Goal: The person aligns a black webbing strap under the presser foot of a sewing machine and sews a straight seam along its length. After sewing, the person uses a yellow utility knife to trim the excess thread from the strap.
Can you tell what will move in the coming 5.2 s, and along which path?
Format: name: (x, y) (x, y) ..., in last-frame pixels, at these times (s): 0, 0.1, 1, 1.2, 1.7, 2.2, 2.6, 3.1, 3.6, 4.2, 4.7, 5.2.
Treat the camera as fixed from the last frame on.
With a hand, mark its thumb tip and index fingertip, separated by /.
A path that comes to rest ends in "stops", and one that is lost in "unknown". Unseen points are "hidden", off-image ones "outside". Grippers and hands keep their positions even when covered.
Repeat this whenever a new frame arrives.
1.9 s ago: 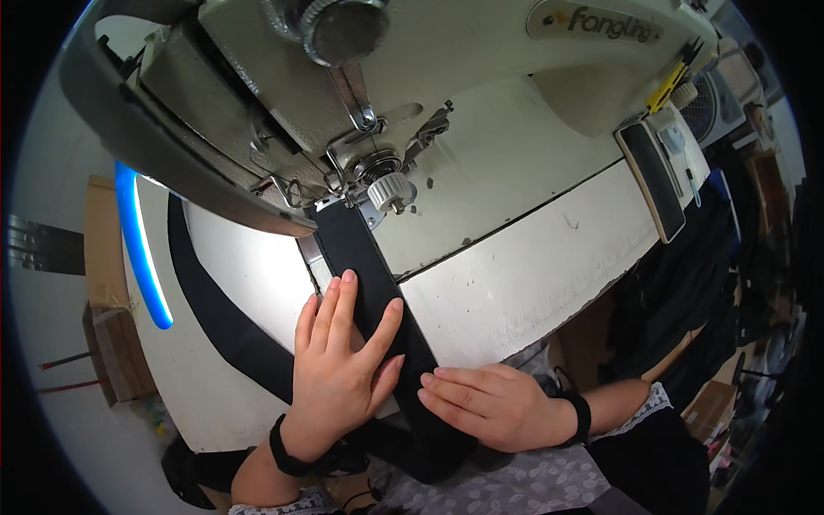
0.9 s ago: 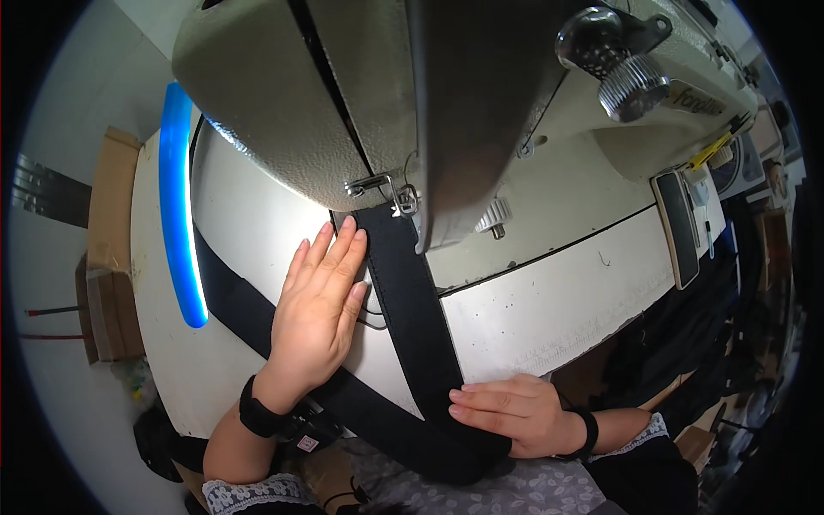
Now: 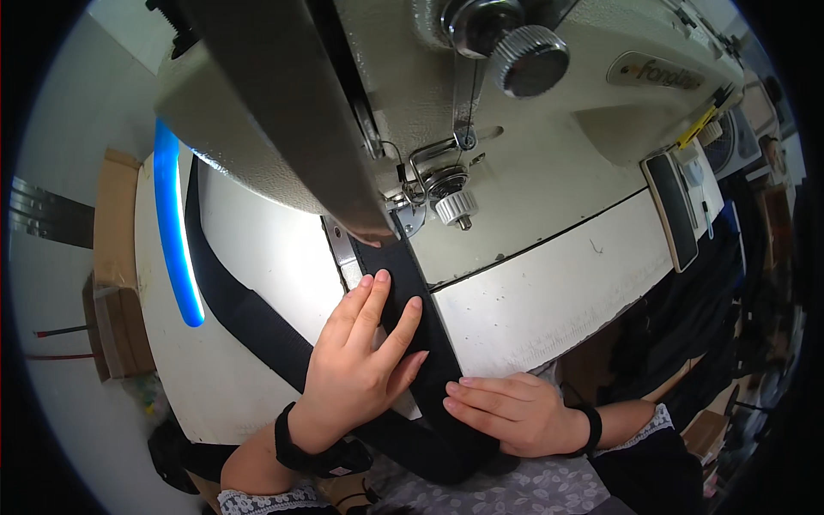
black webbing strap: (418, 328) (430, 340) (405, 301) (403, 296) (398, 291) (397, 278) (393, 265) (405, 294) (394, 276) (387, 292) (392, 298) (403, 298)
left hand: (415, 355)/(417, 302) (418, 358)/(422, 302) (418, 358)/(426, 306) (418, 357)/(427, 307) (412, 356)/(420, 304) (410, 343)/(416, 290) (402, 334)/(411, 277) (394, 312)/(403, 256) (387, 291)/(393, 236) (364, 292)/(348, 235) (375, 319)/(368, 267) (378, 323)/(389, 290)
right hand: (492, 417)/(452, 402) (490, 417)/(451, 401) (480, 419)/(448, 399) (472, 421)/(440, 396) (463, 421)/(427, 395) (464, 410)/(425, 384) unknown

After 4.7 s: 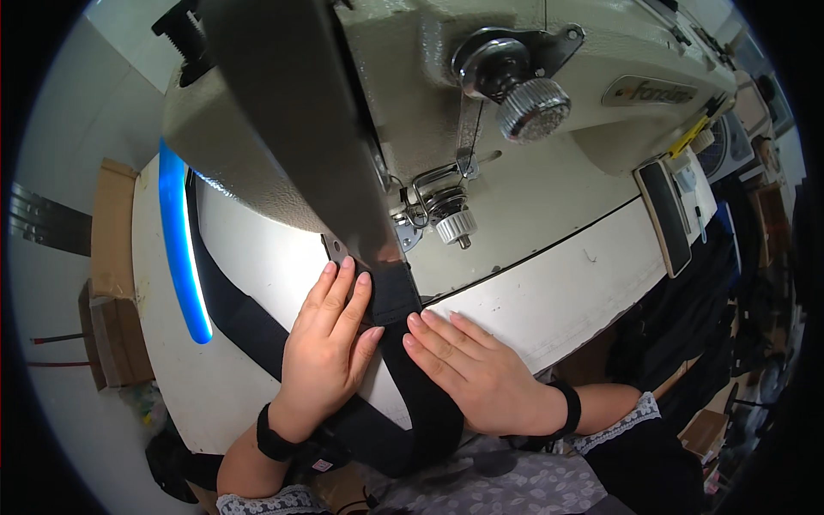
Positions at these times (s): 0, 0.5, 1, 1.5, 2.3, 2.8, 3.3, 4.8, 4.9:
black webbing strap: (391, 309) (402, 309) (394, 288) (393, 271) (394, 330) (387, 322) (385, 279) (397, 366) (400, 365)
left hand: (375, 330)/(368, 279) (377, 333)/(389, 301) (388, 339)/(413, 298) (385, 328)/(410, 284) (380, 299)/(395, 256) (372, 285)/(377, 245) (386, 319)/(403, 274) (380, 310)/(390, 281) (380, 310)/(391, 280)

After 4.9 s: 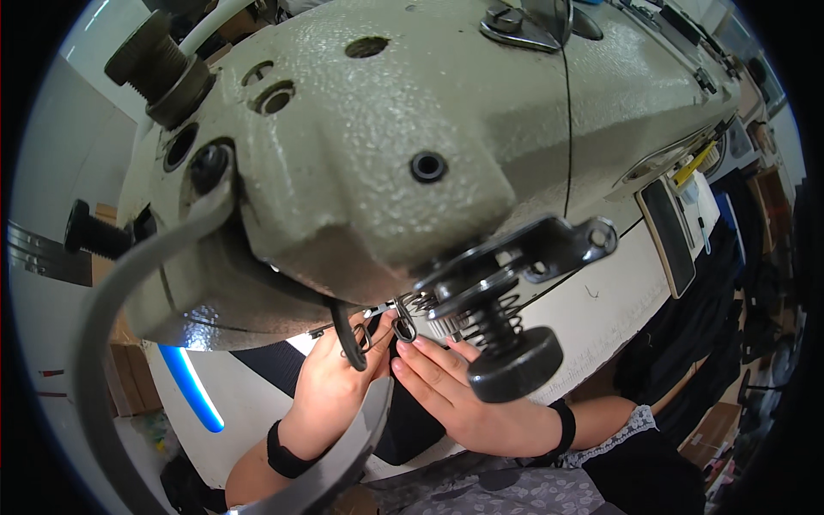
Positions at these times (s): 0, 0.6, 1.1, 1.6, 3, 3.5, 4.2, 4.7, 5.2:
black webbing strap: (404, 412) (396, 406) (395, 369) (296, 290) (313, 281) (305, 277) (286, 311) (172, 401) (348, 378)
yellow thread snips: (694, 162) (694, 162) (694, 162) (689, 201) (350, 297) (344, 295) (361, 356) (319, 462) (449, 459)
left hand: (382, 358)/(390, 330) (383, 352)/(383, 317) (364, 341)/(351, 299) (324, 302)/(281, 286) (301, 306)/(303, 288) (301, 303)/(299, 287) (279, 337)/(278, 320) (239, 481)/(236, 473) (392, 436)/(384, 397)
right hand: (435, 404)/(406, 361) (432, 402)/(405, 361) (543, 314)/(554, 262) (671, 184)/(657, 193) (351, 302)/(381, 285) (345, 297)/(375, 285) (358, 361)/(382, 338) (338, 462)/(331, 439) (433, 452)/(444, 421)

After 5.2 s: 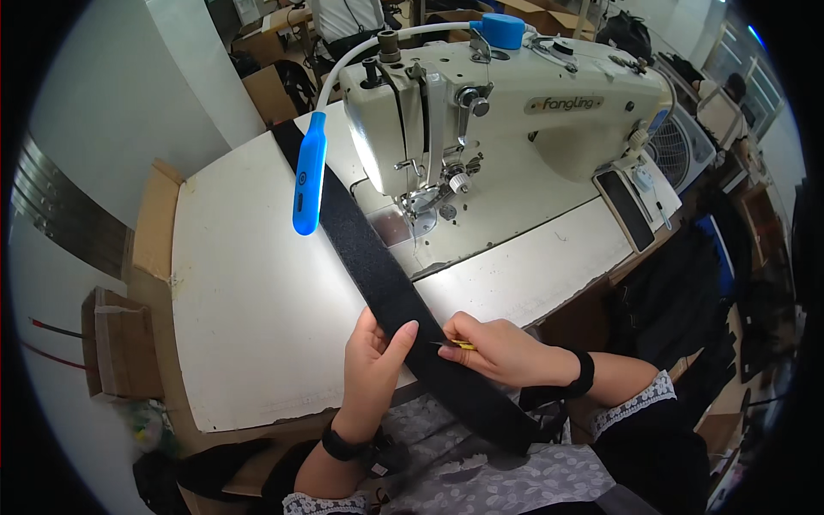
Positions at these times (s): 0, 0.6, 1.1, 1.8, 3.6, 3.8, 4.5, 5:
black webbing strap: (380, 277) (370, 261) (372, 261) (375, 264) (374, 269) (373, 271) (378, 275) (381, 278)
yellow thread snips: (457, 345) (405, 304) (404, 302) (405, 293) (441, 296) (439, 297) (440, 296) (446, 298)
left hand: (409, 330)/(404, 302) (408, 328)/(408, 314) (405, 326)/(410, 305) (393, 324)/(414, 319) (413, 328)/(372, 290) (412, 329)/(371, 292) (399, 334)/(373, 300) (394, 325)/(381, 301)
right hand: (443, 349)/(450, 331) (396, 320)/(410, 293) (397, 314)/(414, 296) (410, 308)/(420, 279) (429, 312)/(440, 284) (429, 313)/(436, 286) (427, 315)/(437, 293) (431, 316)/(440, 291)

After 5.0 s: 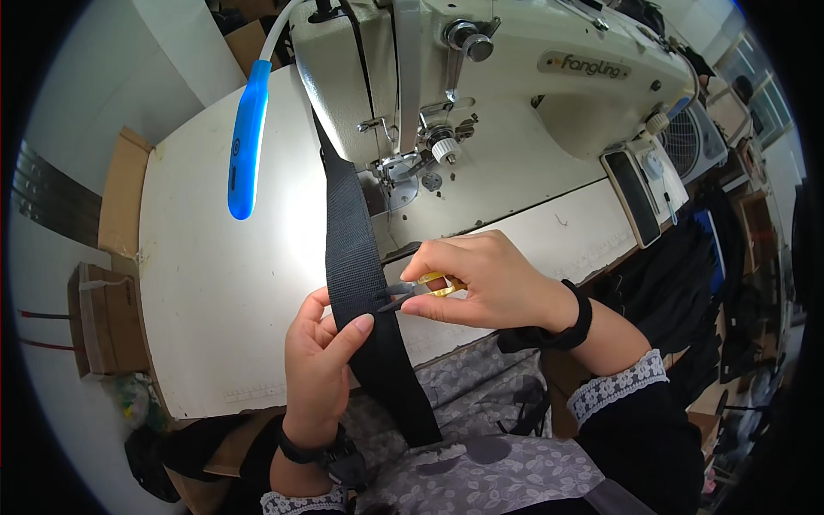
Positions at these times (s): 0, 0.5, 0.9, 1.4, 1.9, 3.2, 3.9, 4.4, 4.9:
black webbing strap: (352, 257) (349, 253) (348, 245) (341, 240) (341, 238) (333, 243) stops
yellow thread snips: (426, 287) (426, 271) (414, 261) (398, 265) (393, 260) (401, 248) (395, 287) (401, 270) (387, 293)
left hand: (364, 315)/(351, 283) (362, 307)/(351, 275) (355, 297)/(349, 266) (341, 279)/(342, 256) (335, 281)/(339, 260) (350, 290)/(342, 259) (333, 270)/(342, 254) stops
right hand: (407, 309)/(420, 278) (402, 292)/(421, 266) (391, 281)/(412, 254) (390, 280)/(401, 256) (387, 278)/(391, 252) (386, 271)/(391, 241) (389, 303)/(390, 278) (388, 293)/(396, 267) (380, 309)/(383, 283)

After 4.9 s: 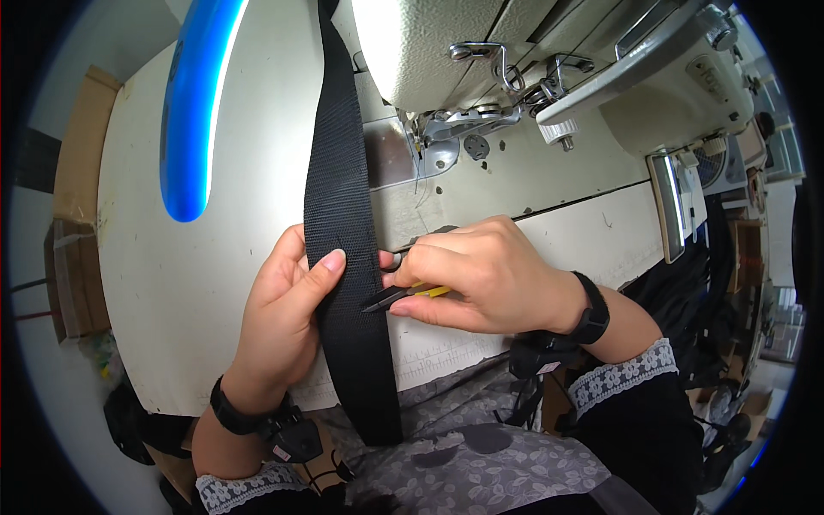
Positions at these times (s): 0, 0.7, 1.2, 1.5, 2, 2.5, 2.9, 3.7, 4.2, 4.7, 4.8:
black webbing strap: (339, 219) (306, 252) (332, 211) (335, 207) (319, 204) (324, 208) (329, 210) (333, 207) (332, 207) (323, 204) (313, 202)
yellow thread snips: (411, 292) (407, 294) (414, 241) (423, 239) (437, 248) (454, 218) (438, 242) (431, 246) (440, 243) (452, 225) (445, 255)
left hand: (335, 249)/(348, 223) (267, 189)/(296, 169) (326, 225)/(330, 199) (353, 253)/(353, 208) (353, 268)/(350, 224) (351, 263)/(351, 225) (354, 265)/(353, 228) (358, 269)/(357, 230) (360, 270)/(356, 231) (349, 259)/(348, 223) (341, 254)/(338, 218)
right hand: (400, 313)/(405, 278) (388, 323)/(397, 308) (384, 268)/(388, 272) (393, 268)/(393, 263) (423, 264)/(422, 226) (423, 249)/(435, 210) (420, 256)/(432, 228) (427, 263)/(434, 236) (428, 256)/(438, 232) (417, 264)/(431, 224) (414, 292)/(422, 263)

